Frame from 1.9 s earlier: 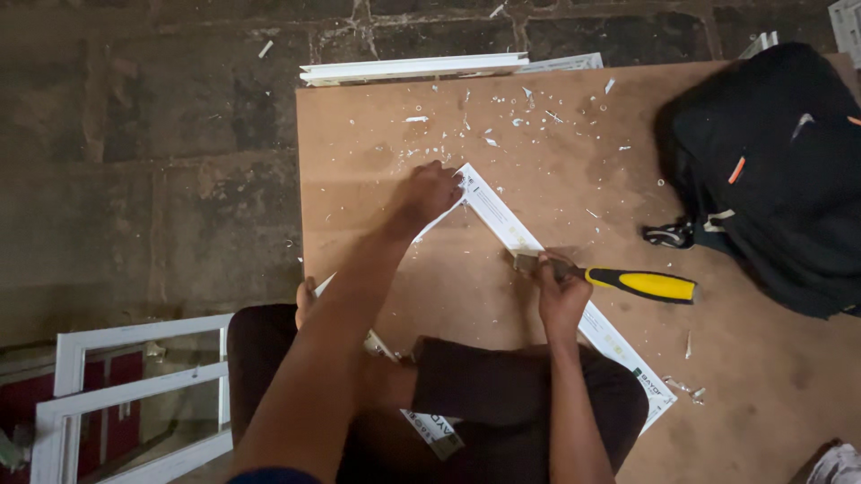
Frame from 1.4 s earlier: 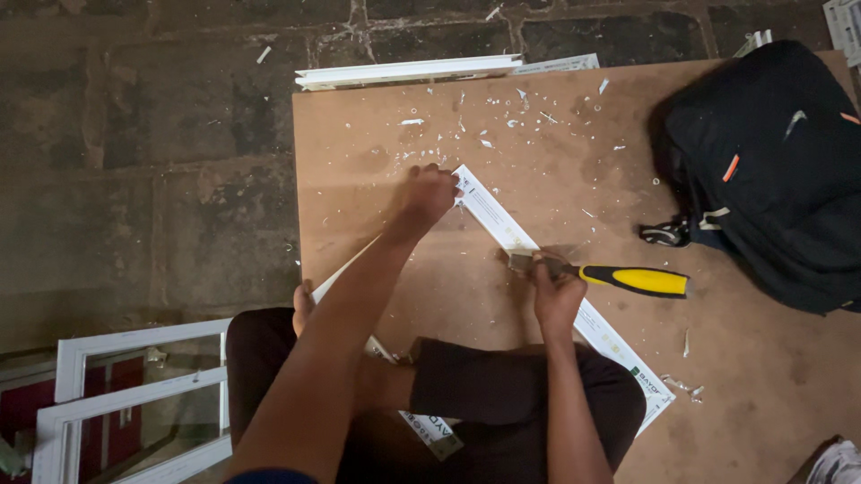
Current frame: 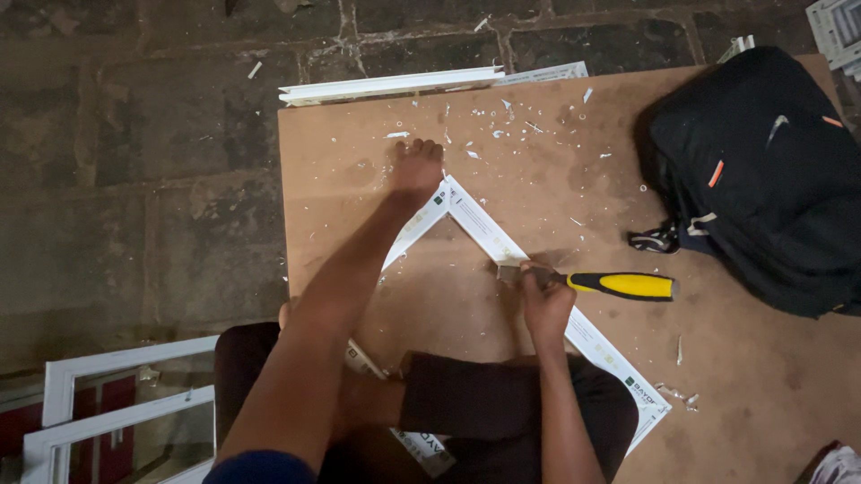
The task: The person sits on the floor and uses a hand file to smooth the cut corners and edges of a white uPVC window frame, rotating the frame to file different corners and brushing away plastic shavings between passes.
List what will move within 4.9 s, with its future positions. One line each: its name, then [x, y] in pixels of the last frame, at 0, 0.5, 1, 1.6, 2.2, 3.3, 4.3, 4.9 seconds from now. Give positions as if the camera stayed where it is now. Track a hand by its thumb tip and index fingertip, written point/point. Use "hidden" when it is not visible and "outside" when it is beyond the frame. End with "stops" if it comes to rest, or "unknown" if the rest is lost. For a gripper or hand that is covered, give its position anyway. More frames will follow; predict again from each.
left hand: [438, 161]/[439, 151] [444, 207]/[446, 196] [441, 206]/[442, 202] [443, 204]/[445, 198] [443, 201]/[447, 193] [442, 173]/[438, 170] [445, 190]/[446, 187] [372, 208]/[367, 181]

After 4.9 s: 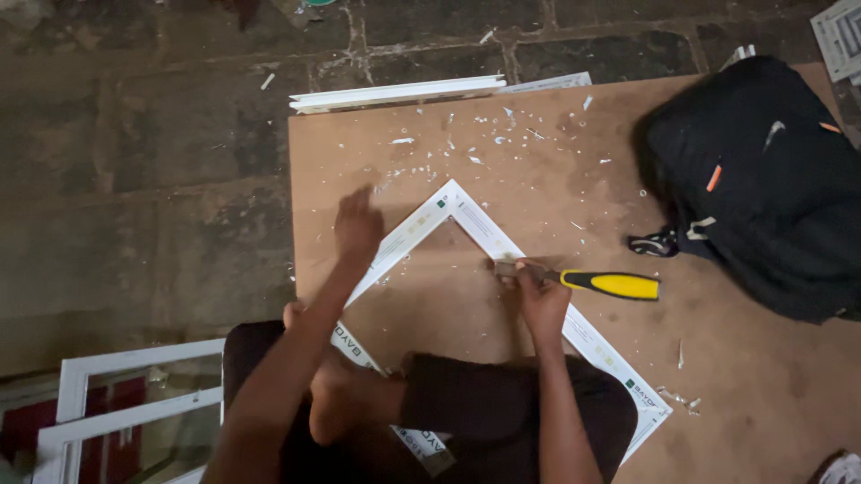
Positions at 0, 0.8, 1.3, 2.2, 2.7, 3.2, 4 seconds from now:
white uPVC window frame: [506, 250] [469, 321] [443, 341] [371, 272] stops
chisel-like file with yellow and black handle: [577, 280] [473, 391] [434, 468] [308, 433] [310, 413] [313, 393] [397, 347]
left hand: [374, 210]/[370, 184] [348, 295]/[325, 263] [336, 309]/[305, 272] [350, 455]/[379, 429] unknown
right hand: [520, 266]/[519, 261] [424, 361]/[425, 350] [377, 436]/[382, 414] [250, 370]/[245, 368] [194, 357]/[200, 350] [234, 372]/[240, 355] [393, 394]/[412, 358]

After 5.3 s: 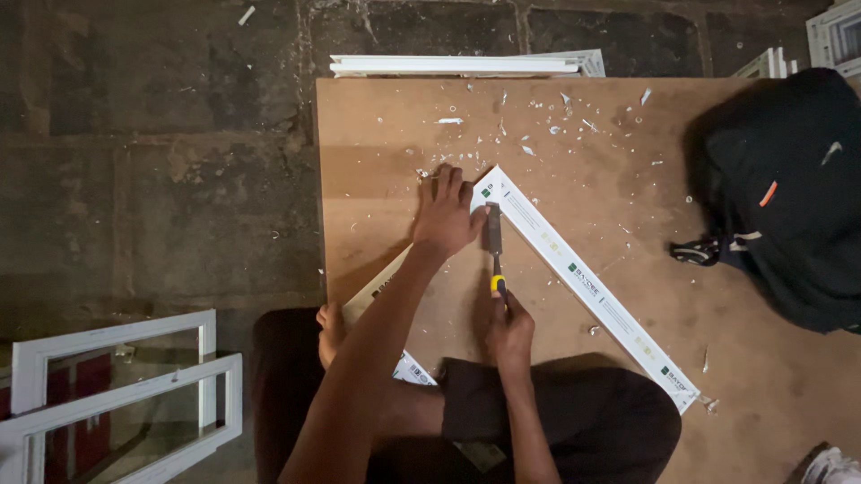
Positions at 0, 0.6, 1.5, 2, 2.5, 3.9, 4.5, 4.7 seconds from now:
chisel-like file with yellow and black handle: [496, 273] [493, 263] [494, 283] [500, 283] [510, 282] [516, 271] [511, 270] [505, 285]
right hand: [497, 297]/[496, 292] [491, 274]/[486, 276] [492, 303]/[495, 299] [499, 301]/[507, 293] [510, 301]/[517, 295] [515, 290]/[521, 281] [511, 286]/[514, 282] [507, 306]/[507, 300]

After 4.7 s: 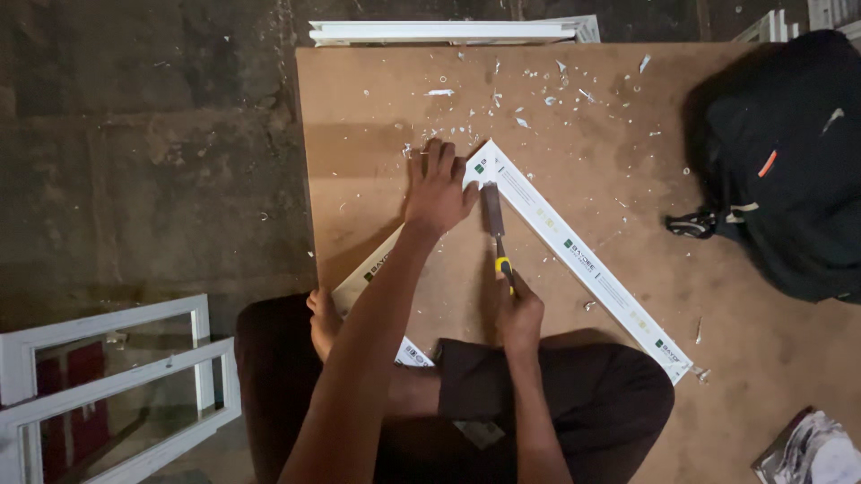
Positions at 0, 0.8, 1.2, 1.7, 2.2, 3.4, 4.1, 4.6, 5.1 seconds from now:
white uPVC window frame: [568, 243] [569, 244] [570, 247] [571, 244] [570, 244] [567, 244] [351, 276] [562, 234] [568, 236]
chisel-like file with yellow and black handle: [500, 258] [497, 251] [493, 249] [496, 229] [495, 233] [492, 213] [499, 233] [504, 247] [501, 233]
left hand: [474, 186]/[456, 162] [475, 186]/[458, 162] [475, 187]/[457, 162] [477, 187]/[459, 159] [476, 187]/[458, 161] [482, 185]/[463, 157] [343, 307]/[315, 288] [482, 182]/[457, 149] [481, 185]/[458, 156]
right hand: [503, 279]/[503, 274] [497, 270]/[503, 262] [490, 265]/[492, 264] [496, 244]/[499, 240] [494, 251]/[499, 249] [490, 236]/[492, 239] unknown

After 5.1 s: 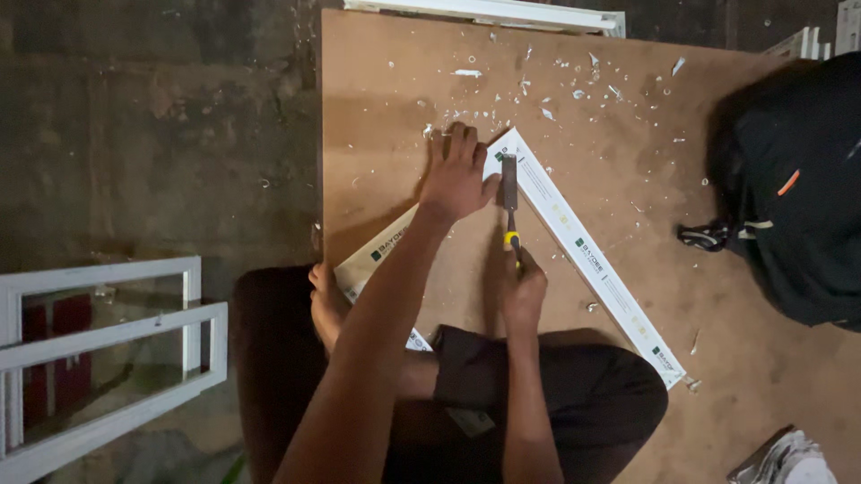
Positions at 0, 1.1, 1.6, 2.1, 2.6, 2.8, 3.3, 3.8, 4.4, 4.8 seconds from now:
white uPVC window frame: [580, 242] [589, 267] [633, 338] [606, 434] [571, 444] [539, 431] [553, 420] [573, 139] [496, 108] [504, 115]
chisel-like file with yellow and black handle: [511, 231] [559, 409] [604, 443] [584, 461] [540, 435] [510, 410] [520, 425] [474, 466] outside outside
left hand: [496, 181]/[476, 147] [500, 204]/[470, 157] [557, 117]/[527, 126] [469, 247]/[481, 217] [427, 266]/[447, 232] [399, 277]/[419, 245] [360, 280]/[378, 252] [289, 188]/[300, 168] [214, 197]/[246, 170] [274, 186]/[284, 167]
right hand: [509, 254]/[508, 258] [529, 429]/[530, 423] [554, 442]/[563, 435] [544, 468]/[557, 460] [513, 436]/[532, 426] [492, 426]/[509, 413] [495, 437]/[519, 427] outside/[482, 476] outside outside

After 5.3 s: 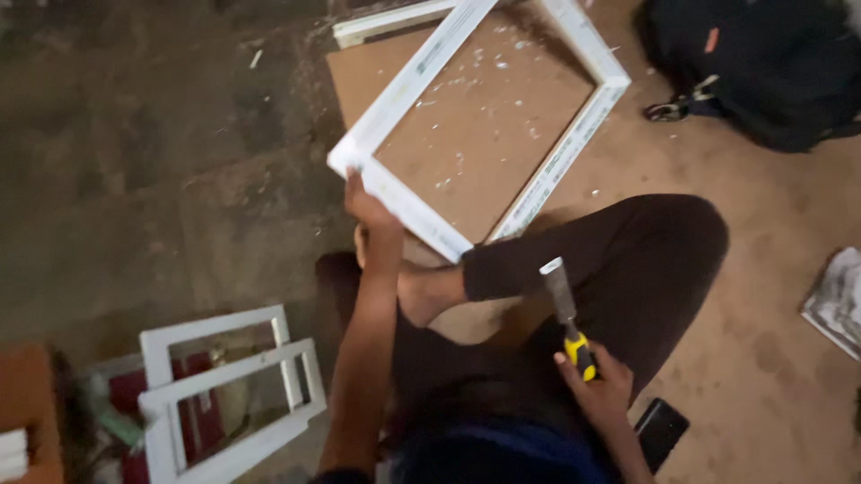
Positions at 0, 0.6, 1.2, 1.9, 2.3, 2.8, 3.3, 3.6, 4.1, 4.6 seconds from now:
white uPVC window frame: [424, 67] [468, 95] [476, 110] [495, 183] [471, 181] [461, 157] [573, 127] stops
chisel-like file with yellow and black handle: [572, 333] [563, 313] [574, 319] [563, 333] [573, 303] [558, 231] [542, 153] [539, 151] stops
left hand: [351, 170]/[364, 159] [430, 189]/[403, 164] [489, 197]/[471, 186] [506, 236]/[505, 237] [476, 245]/[499, 216] [489, 250]/[495, 246] [516, 107]/[500, 81] stops
right hand: [559, 356]/[576, 345] [552, 339]/[570, 329] [561, 339]/[575, 328] [554, 351]/[569, 340] [563, 334]/[570, 321] [560, 256]/[558, 250] [550, 168]/[554, 163] [543, 162]/[547, 165] [542, 167]/[546, 165] [536, 161]/[541, 159]

